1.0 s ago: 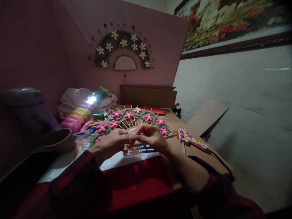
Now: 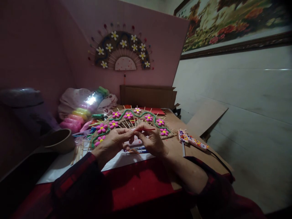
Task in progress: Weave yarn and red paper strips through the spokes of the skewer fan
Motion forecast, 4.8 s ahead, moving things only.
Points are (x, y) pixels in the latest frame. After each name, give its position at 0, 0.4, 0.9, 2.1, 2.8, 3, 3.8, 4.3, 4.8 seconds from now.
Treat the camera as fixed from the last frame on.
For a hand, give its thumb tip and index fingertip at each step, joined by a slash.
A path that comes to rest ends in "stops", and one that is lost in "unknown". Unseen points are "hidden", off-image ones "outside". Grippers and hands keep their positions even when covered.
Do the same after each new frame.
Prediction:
thin red paper strip: (136, 133) (135, 133) (133, 139) (135, 132) (135, 137) (134, 138) (135, 130) (135, 132) (133, 137)
left hand: (135, 133)/(135, 138) (136, 133)/(134, 140) (136, 139)/(132, 145) (135, 134)/(134, 137) (136, 139)/(133, 145) (135, 139)/(132, 146) (135, 132)/(136, 135) (136, 134)/(134, 140) (135, 137)/(131, 144)
right hand: (134, 133)/(134, 134) (132, 134)/(134, 136) (134, 140)/(135, 138) (135, 133)/(134, 134) (133, 139)/(135, 138) (133, 139)/(136, 139) (136, 132)/(135, 133) (135, 133)/(135, 135) (133, 138)/(133, 137)

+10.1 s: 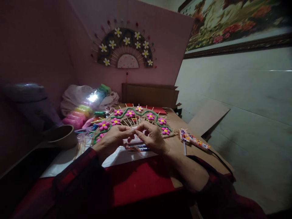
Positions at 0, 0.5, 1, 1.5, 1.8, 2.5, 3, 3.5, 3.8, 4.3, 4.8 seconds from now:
thin red paper strip: (136, 130) (135, 133) (134, 135) (135, 132) (135, 132) (135, 133) (136, 131) (134, 133) (133, 136) (135, 132) (135, 132)
left hand: (137, 130)/(133, 138) (136, 134)/(131, 140) (136, 136)/(131, 142) (137, 132)/(132, 139) (137, 132)/(132, 139) (137, 132)/(131, 140) (137, 132)/(133, 138) (136, 133)/(131, 141) (136, 138)/(131, 143) (136, 133)/(132, 140) (137, 133)/(132, 140)
right hand: (136, 131)/(136, 133) (135, 134)/(136, 135) (134, 137)/(135, 135) (135, 133)/(135, 133) (135, 133)/(134, 134) (134, 134)/(134, 134) (136, 132)/(134, 134) (135, 133)/(135, 134) (135, 137)/(134, 136) (135, 134)/(135, 135) (135, 133)/(134, 134)

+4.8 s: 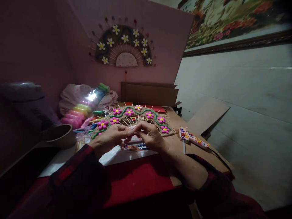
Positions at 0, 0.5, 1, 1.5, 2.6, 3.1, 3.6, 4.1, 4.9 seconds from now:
thin red paper strip: (134, 131) (134, 129) (135, 128) (134, 130) (135, 128) (135, 129) (136, 125) stops
left hand: (135, 132)/(130, 139) (136, 130)/(132, 138) (137, 129)/(132, 136) (135, 130)/(131, 138) (135, 129)/(135, 133) (135, 129)/(135, 133) (134, 126)/(133, 132) stops

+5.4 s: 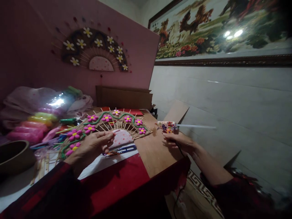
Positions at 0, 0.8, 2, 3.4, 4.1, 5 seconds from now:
floral hot glue gun: (169, 128) (145, 142) (140, 146) (140, 145) (139, 146) (145, 137)
thin red paper strip: (115, 131) (118, 148) (117, 146) (117, 146) (117, 146) (118, 148)
left hand: (116, 136)/(114, 140) (118, 145)/(117, 149) stops
right hand: (164, 134)/(163, 135) (139, 153)/(149, 160) (135, 158)/(134, 161) (135, 157)/(141, 163) (135, 156)/(132, 160) (139, 146)/(144, 157)

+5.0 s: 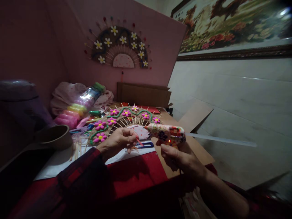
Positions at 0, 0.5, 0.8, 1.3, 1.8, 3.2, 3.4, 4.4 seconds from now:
floral hot glue gun: (169, 134) (183, 130) (179, 131) (177, 130) (179, 132) stops
thin red paper strip: (139, 142) (139, 141) (139, 140) (140, 141) (138, 134) (137, 134) (137, 134) (138, 136)
left hand: (139, 137)/(137, 140) (139, 136)/(137, 138) (139, 135)/(137, 139) (139, 136)/(137, 139) (136, 131)/(134, 135) (138, 133)/(137, 138) (138, 134)/(137, 138) (139, 136)/(138, 139)
right hand: (162, 143)/(166, 155) (181, 133)/(180, 129) (179, 136)/(176, 130) (177, 129)/(176, 125) (153, 141)/(151, 143) (142, 136)/(141, 135) (143, 136)/(141, 136) (143, 137)/(141, 139)

